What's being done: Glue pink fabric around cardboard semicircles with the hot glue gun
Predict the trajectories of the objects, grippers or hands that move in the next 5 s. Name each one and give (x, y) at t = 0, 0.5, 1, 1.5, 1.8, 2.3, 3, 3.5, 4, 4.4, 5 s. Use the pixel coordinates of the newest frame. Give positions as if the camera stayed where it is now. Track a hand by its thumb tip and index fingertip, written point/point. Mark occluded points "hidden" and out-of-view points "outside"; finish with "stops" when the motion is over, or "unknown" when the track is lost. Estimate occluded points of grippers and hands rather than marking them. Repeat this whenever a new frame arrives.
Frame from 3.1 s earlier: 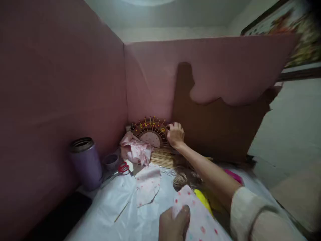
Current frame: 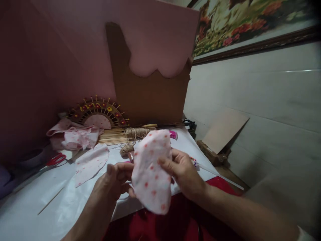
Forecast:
pink dotted fabric piece: (152, 171) (143, 189) (144, 192) (147, 192) (150, 201) (155, 186) (138, 192) (137, 199) (132, 200) (132, 194) (127, 190)
left hand: (117, 163)/(137, 170) (134, 173)/(129, 181) (135, 178)/(132, 179) (125, 179)/(136, 161) (137, 196)/(157, 188) (137, 223)/(152, 208) (137, 171)/(143, 166) (127, 171)/(131, 154) (108, 157)/(123, 151) (105, 157)/(124, 149) (122, 160)/(127, 154)
right hand: (159, 159)/(158, 162) (150, 180)/(147, 178) (150, 180)/(147, 178) (153, 174)/(148, 171) (152, 175)/(146, 171) (155, 168)/(145, 166) (148, 187)/(140, 173) (148, 176)/(143, 167) (147, 178)/(142, 170) (149, 172)/(143, 168) (147, 180)/(145, 175)

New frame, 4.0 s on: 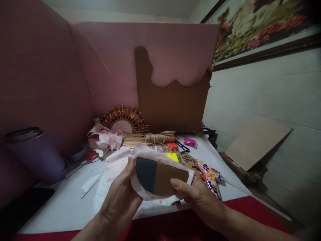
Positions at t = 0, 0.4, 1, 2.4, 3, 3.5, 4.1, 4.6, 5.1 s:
pink dotted fabric piece: (159, 198) (158, 193) (154, 188) (152, 190) (150, 188) (151, 191) (154, 192) (148, 187) (151, 187)
brown and dark blue cardboard semicircle: (160, 177) (162, 172) (157, 169) (155, 170) (152, 168) (155, 171) (156, 171) (150, 166) (151, 167)
left hand: (137, 156)/(149, 152) (136, 156)/(149, 151) (149, 160)/(153, 155) (143, 160)/(142, 152) (143, 157)/(139, 147) (134, 155)/(140, 148) (133, 157)/(147, 154) (142, 159)/(139, 145) (146, 158)/(137, 143)
right hand: (172, 180)/(166, 173) (173, 175)/(167, 170) (172, 182)/(169, 178) (174, 174)/(171, 174) (176, 176)/(175, 176) (175, 173)/(172, 176) (176, 172)/(172, 175) (176, 171)/(177, 177) (178, 170)/(180, 179)

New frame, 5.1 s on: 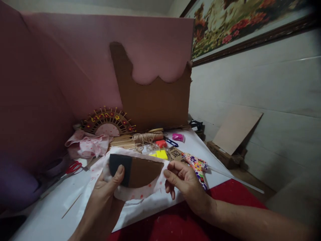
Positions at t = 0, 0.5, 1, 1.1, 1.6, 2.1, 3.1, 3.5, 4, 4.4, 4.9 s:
pink dotted fabric piece: (135, 193) (139, 195) (132, 194) (134, 197) (142, 202) (147, 205) (148, 203) (144, 211) (143, 205) (139, 200) (140, 202)
brown and dark blue cardboard semicircle: (135, 171) (138, 177) (133, 170) (135, 172) (143, 178) (148, 180) (149, 179) (146, 187) (146, 182) (140, 177) (140, 178)
left hand: (128, 163)/(119, 148) (132, 176)/(128, 166) (122, 164)/(117, 149) (122, 164)/(123, 150) (129, 167)/(125, 152) (125, 168)/(125, 153) (124, 171)/(118, 151) (110, 159)/(133, 161) (126, 176)/(138, 160) (137, 170)/(135, 155) (135, 170)/(132, 155)
right hand: (163, 170)/(167, 178) (160, 172)/(163, 177) (174, 162)/(164, 168) (183, 162)/(159, 166) (189, 162)/(156, 174) (160, 178)/(156, 169) (162, 176)/(159, 169) (159, 184)/(156, 176) (158, 181)/(155, 175) (161, 183)/(156, 166) (168, 163)/(158, 170)

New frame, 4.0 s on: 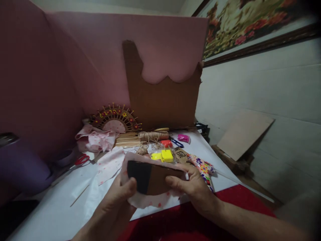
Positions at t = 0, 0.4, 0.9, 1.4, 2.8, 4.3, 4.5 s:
pink dotted fabric piece: (151, 200) (147, 196) (147, 197) (148, 197) (148, 199) (148, 205) (149, 209)
brown and dark blue cardboard semicircle: (154, 178) (148, 173) (148, 174) (148, 175) (148, 174) (147, 181) (150, 184)
left hand: (136, 170)/(146, 156) (146, 166)/(142, 151) (144, 166)/(140, 151) (144, 164)/(142, 152) (134, 157)/(139, 150) (148, 170)/(149, 159) (151, 174)/(155, 163)
right hand: (166, 179)/(163, 172) (170, 181)/(164, 164) (176, 161)/(165, 168) (176, 162)/(164, 164) (168, 172)/(167, 166) (170, 193)/(164, 183) (174, 197)/(162, 162)

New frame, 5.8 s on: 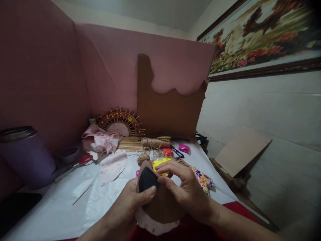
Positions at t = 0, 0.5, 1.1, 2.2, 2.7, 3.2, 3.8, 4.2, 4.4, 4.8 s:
pink dotted fabric piece: (156, 226) (156, 230) (158, 231) (158, 222) (148, 200) (147, 195) (148, 188) (138, 190) (138, 192) (138, 197)
brown and dark blue cardboard semicircle: (160, 199) (159, 201) (162, 204) (160, 194) (149, 177) (149, 175) (152, 169) (145, 174) (145, 176) (143, 181)
left hand: (160, 188)/(165, 180) (158, 186)/(164, 177) (162, 191)/(168, 182) (157, 182)/(162, 174) (148, 169)/(147, 164) (149, 168)/(147, 156) (152, 177)/(150, 148) unknown
right hand: (159, 178)/(155, 177) (157, 167)/(156, 176) (154, 169)/(153, 175) (168, 156)/(157, 176) (182, 154)/(168, 178) (166, 177)/(170, 178) (172, 172)/(173, 174) (169, 178)/(170, 181) (168, 179)/(170, 182) (166, 181)/(168, 185)

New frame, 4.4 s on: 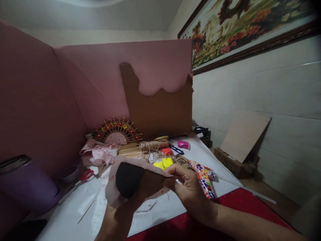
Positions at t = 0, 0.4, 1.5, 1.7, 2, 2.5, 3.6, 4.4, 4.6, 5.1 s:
brown and dark blue cardboard semicircle: (139, 181) (138, 187) (136, 175) (138, 175) (137, 174) (136, 174) (136, 175) (136, 174) stops
right hand: (164, 179)/(165, 182) (162, 182)/(164, 185) (160, 179)/(161, 169) (161, 180)/(164, 180) (160, 183)/(163, 182) (159, 181)/(166, 184) (167, 186)/(158, 180) (209, 160)/(200, 157) (216, 176)/(204, 165) (211, 169)/(208, 167)

